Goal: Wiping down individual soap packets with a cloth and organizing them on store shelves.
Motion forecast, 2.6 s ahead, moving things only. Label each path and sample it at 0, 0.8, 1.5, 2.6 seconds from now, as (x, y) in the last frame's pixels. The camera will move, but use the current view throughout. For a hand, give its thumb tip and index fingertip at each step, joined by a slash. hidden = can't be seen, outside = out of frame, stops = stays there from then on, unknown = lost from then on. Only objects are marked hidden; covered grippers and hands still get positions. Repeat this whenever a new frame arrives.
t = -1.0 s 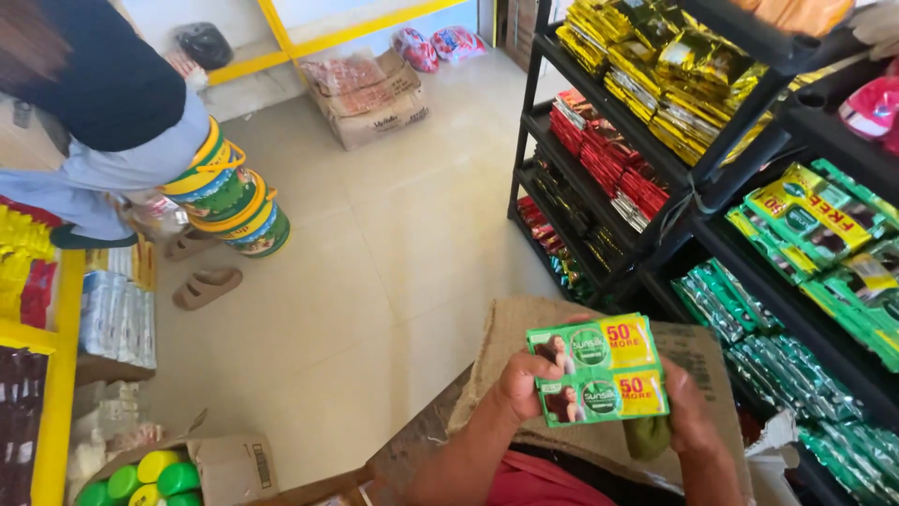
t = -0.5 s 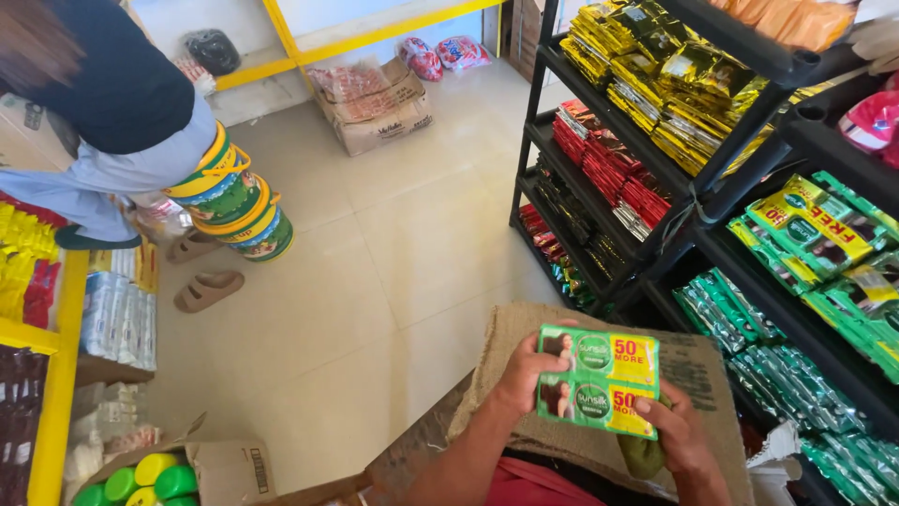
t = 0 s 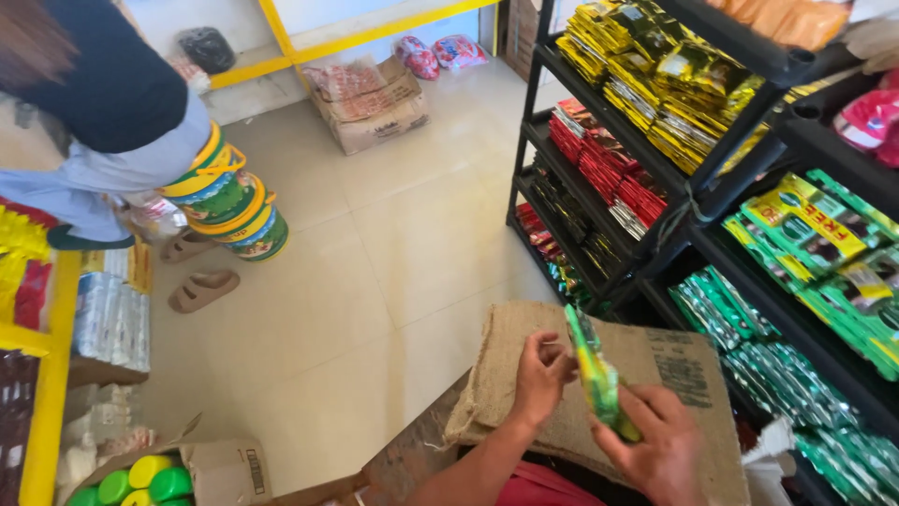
green and yellow Sunsilk sachet bundle: (596, 370) (586, 352) (603, 362) (613, 374)
olive green cloth: (628, 426) (598, 393) (621, 397) (653, 334)
left hand: (571, 349)/(561, 334) (554, 364)/(578, 346) (581, 391)/(595, 359) (595, 399)/(608, 361)
right hand: (596, 420)/(611, 387) (588, 410)/(571, 385) (614, 401)/(608, 371) (636, 341)/(658, 316)

